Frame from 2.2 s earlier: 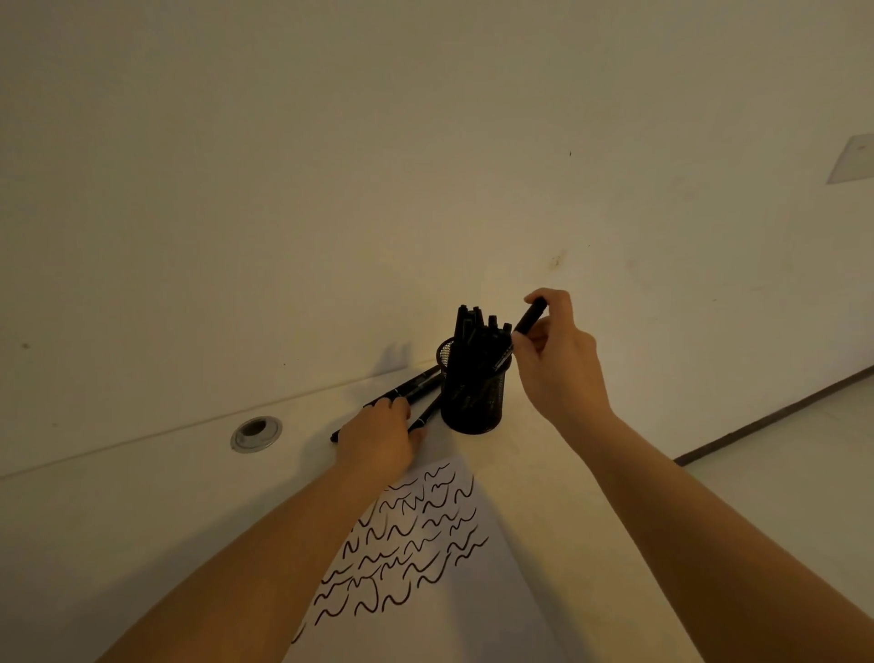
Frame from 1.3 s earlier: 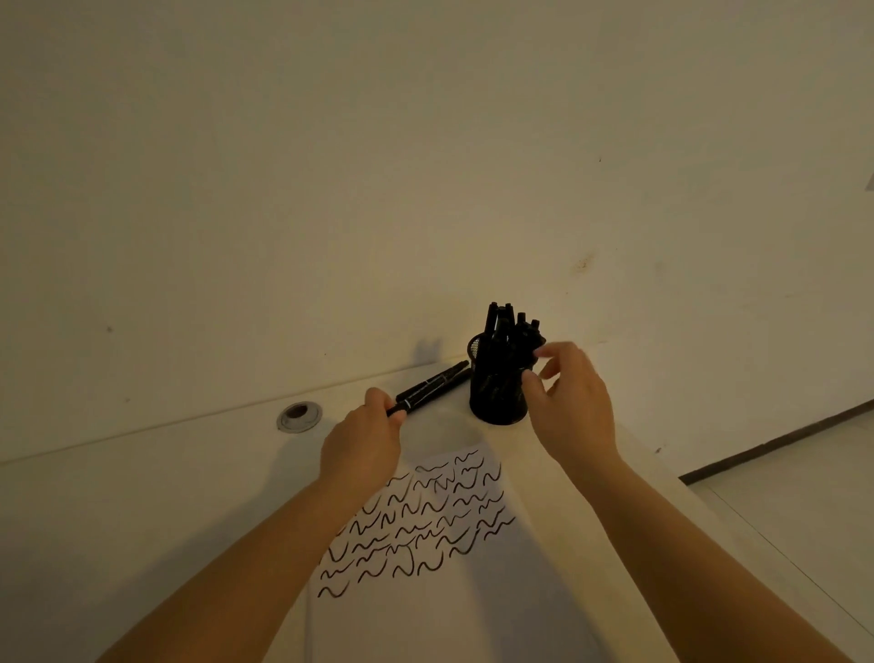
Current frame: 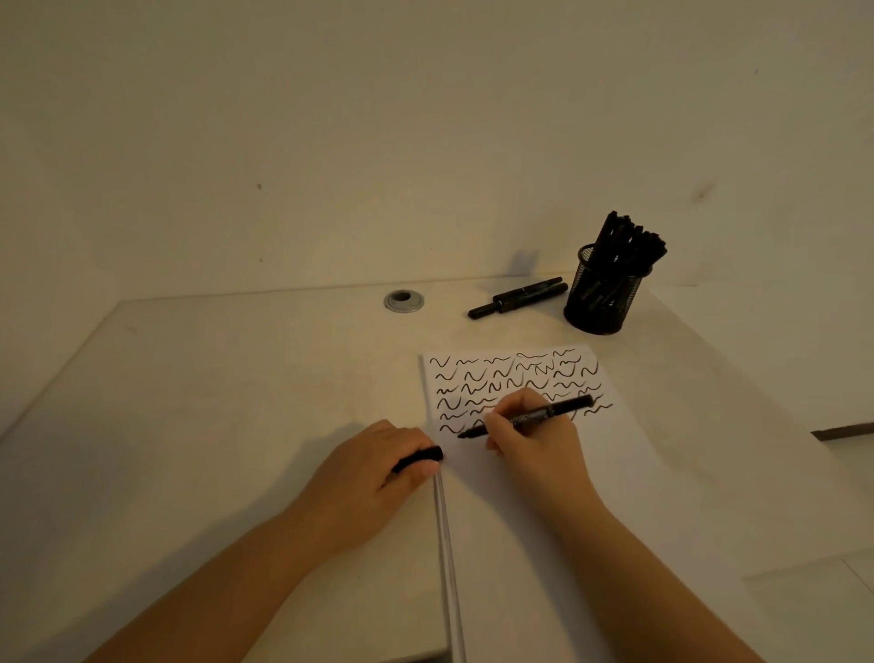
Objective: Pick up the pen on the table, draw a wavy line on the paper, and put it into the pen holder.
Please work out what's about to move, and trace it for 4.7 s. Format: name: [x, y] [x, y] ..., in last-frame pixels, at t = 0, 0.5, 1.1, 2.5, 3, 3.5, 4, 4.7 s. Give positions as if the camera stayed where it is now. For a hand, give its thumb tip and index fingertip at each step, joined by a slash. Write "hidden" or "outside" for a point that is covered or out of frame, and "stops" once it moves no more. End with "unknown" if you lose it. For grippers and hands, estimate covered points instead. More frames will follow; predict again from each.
slim black marker pen: [527, 417] [527, 426] [527, 425] [486, 444] [484, 442] [467, 401] [595, 323] [647, 228]
left hand: [435, 457]/[444, 455] [435, 456]/[444, 457] [436, 459]/[441, 464] [440, 461]/[447, 482] [441, 454]/[455, 471] [433, 385]/[437, 388] [551, 295]/[552, 294] [489, 305]/[480, 297]
right hand: [485, 414]/[487, 418] [485, 421]/[493, 429] [509, 409]/[500, 427] [451, 451]/[462, 450] [450, 447]/[458, 446] [498, 402]/[488, 407] [580, 301]/[581, 288] [646, 221]/[665, 186]

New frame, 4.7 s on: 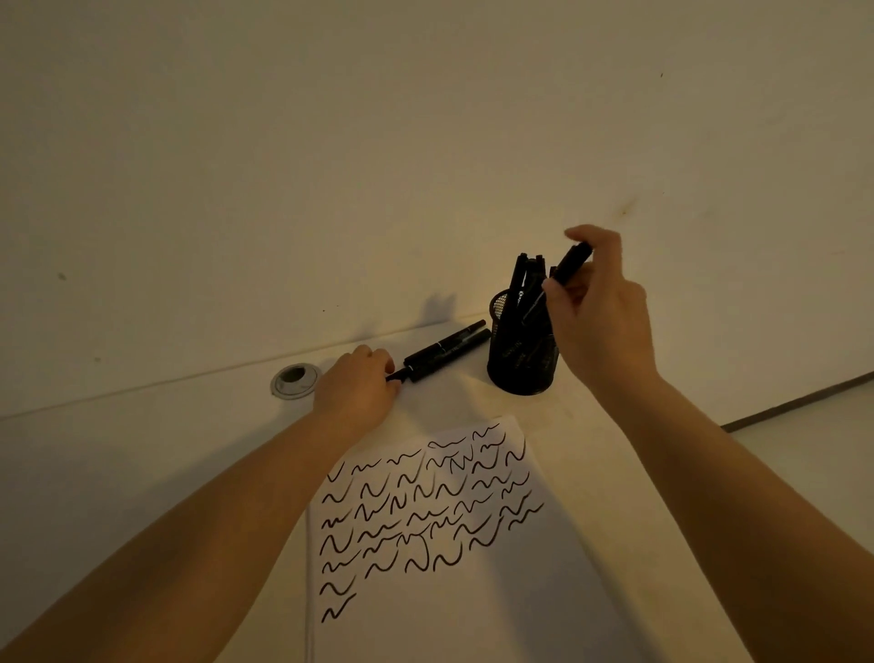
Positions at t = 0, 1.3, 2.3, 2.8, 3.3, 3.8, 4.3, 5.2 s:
slim black marker pen: [415, 368] [365, 433] [488, 535] [430, 575] [456, 567] [430, 595] [384, 617] [370, 643]
left hand: [397, 374]/[388, 362] [338, 446]/[347, 459] [295, 627]/[307, 605] outside/[321, 630] [303, 659]/[322, 635] [309, 653]/[323, 635] [314, 662]/[325, 648] outside
right hand: [550, 278]/[566, 233] [429, 442]/[416, 446] [430, 507]/[432, 534] [372, 575]/[383, 593] [405, 554]/[416, 581] [413, 551]/[388, 594] [380, 594]/[386, 614] [354, 637]/[357, 645]

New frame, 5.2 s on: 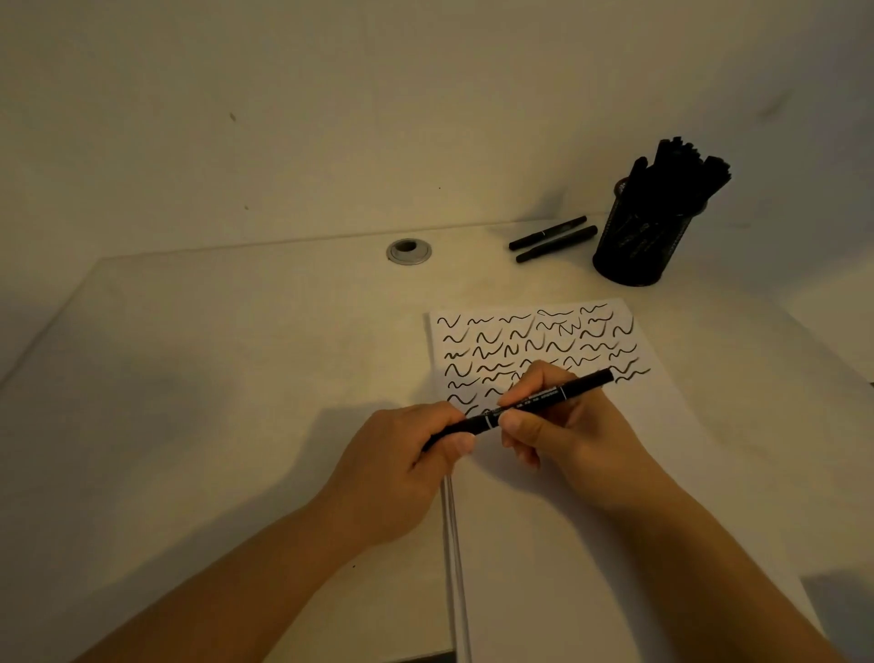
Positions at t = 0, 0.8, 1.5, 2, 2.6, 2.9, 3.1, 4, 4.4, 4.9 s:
slim black marker pen: [519, 409] [501, 377] [676, 206] [772, 97] [668, 186] hidden hidden hidden hidden hidden
thick black marker pen: [557, 245] [557, 245] [557, 245] [557, 245] [548, 239] [551, 217] [559, 196] [595, 362] [618, 346] [585, 384]
left hand: [475, 430]/[471, 459] [439, 368]/[450, 380] [548, 237]/[539, 240] [544, 247]/[531, 237] [524, 244]/[508, 249] [521, 232]/[509, 240] [526, 226]/[523, 234] [538, 391]/[501, 448] [434, 374]/[445, 414] [456, 396]/[465, 429]
right hand: [495, 414]/[504, 413] [527, 374]/[527, 374] [660, 195]/[661, 180] [752, 97]/outside [666, 178]/[667, 160] [654, 204]/[650, 179] [673, 194]/[682, 157] [558, 340]/[552, 379] [571, 344]/[570, 355] [542, 384]/[548, 404]

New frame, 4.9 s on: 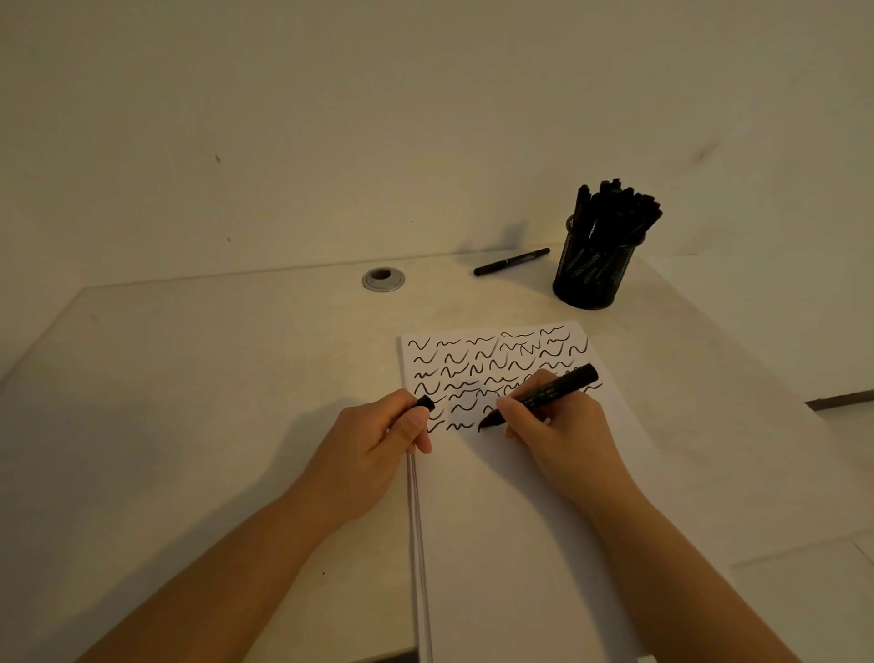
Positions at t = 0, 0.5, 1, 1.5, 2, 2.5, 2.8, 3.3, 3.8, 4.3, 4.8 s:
thick black marker pen: [541, 396] [600, 372] [544, 411] [505, 426] [505, 426] [511, 434] [511, 436] [490, 416] [523, 349] [630, 249] [667, 164]
left hand: [419, 408]/[430, 439] [429, 412]/[441, 434] [446, 436]/[456, 440] [450, 444]/[462, 437] [455, 435]/[452, 449] [448, 439]/[447, 462] [445, 443]/[447, 475] [429, 408]/[442, 421] [517, 315]/[503, 338] [503, 274]/[495, 275] [500, 267]/[489, 253]
right hand: [501, 397]/[506, 415] [553, 362]/[553, 364] [529, 389]/[509, 404] [498, 408]/[505, 424] [492, 408]/[507, 432] [494, 419]/[513, 443] [487, 424]/[508, 445] [510, 402]/[511, 420] [524, 364]/[512, 343] [623, 242]/[647, 197] [655, 163]/[707, 94]

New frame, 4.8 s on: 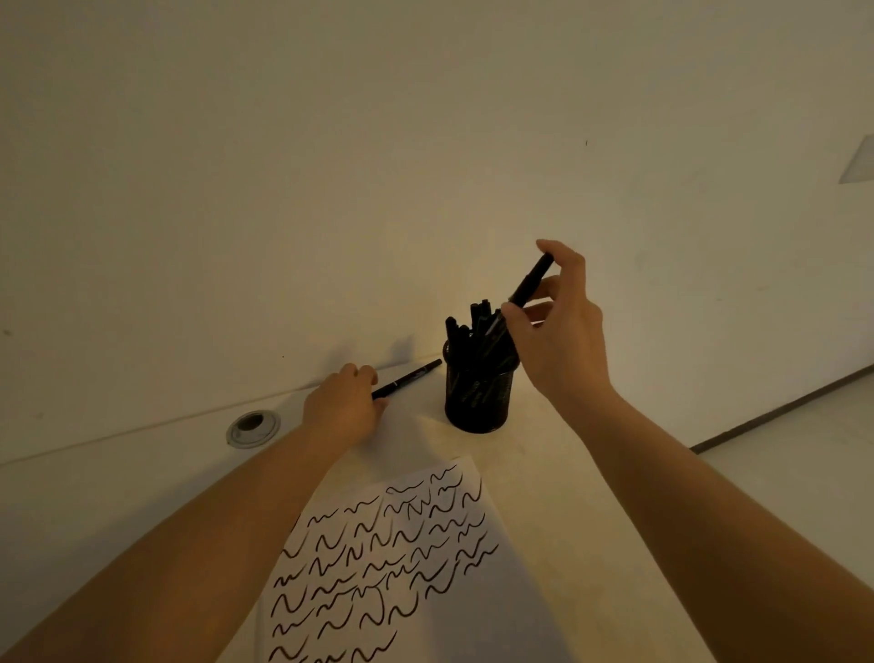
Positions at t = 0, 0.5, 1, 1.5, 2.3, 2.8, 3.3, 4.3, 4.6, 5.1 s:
thick black marker pen: [519, 297] [478, 344] hidden hidden hidden hidden hidden hidden hidden hidden
slim black marker pen: [406, 379] [406, 380] [398, 363] [398, 455] [404, 590] [570, 540] [493, 563] [507, 623] [505, 628] outside
left hand: [385, 393]/[374, 376] [380, 393]/[367, 390] [366, 381]/[360, 389] [350, 496]/[359, 500] outside outside outside outside outside outside
right hand: [505, 302]/[536, 241] [472, 324]/[476, 301] [467, 353]/[473, 328] [400, 419]/[377, 456] [340, 616]/outside [506, 541]/[494, 549] [435, 590]/[441, 608] [485, 594]/[460, 654] [473, 615]/[464, 662] [419, 651]/outside

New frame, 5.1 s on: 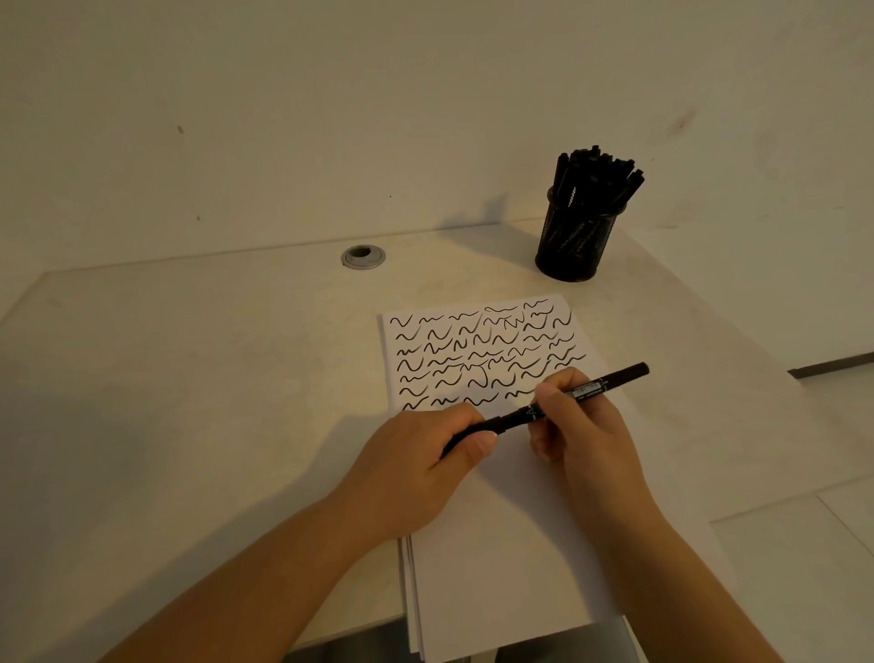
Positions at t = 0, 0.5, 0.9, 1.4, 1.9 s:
slim black marker pen: [549, 406] [538, 407] [534, 401] [553, 335] [675, 219]
left hand: [492, 433]/[483, 452] [488, 430]/[482, 464] [485, 419]/[485, 453] [531, 321]/[522, 331] [594, 186]/[575, 179]
right hand: [531, 385]/[542, 411] [515, 404]/[515, 416] [505, 393]/[506, 408] [547, 347]/[551, 322] [665, 214]/[668, 213]

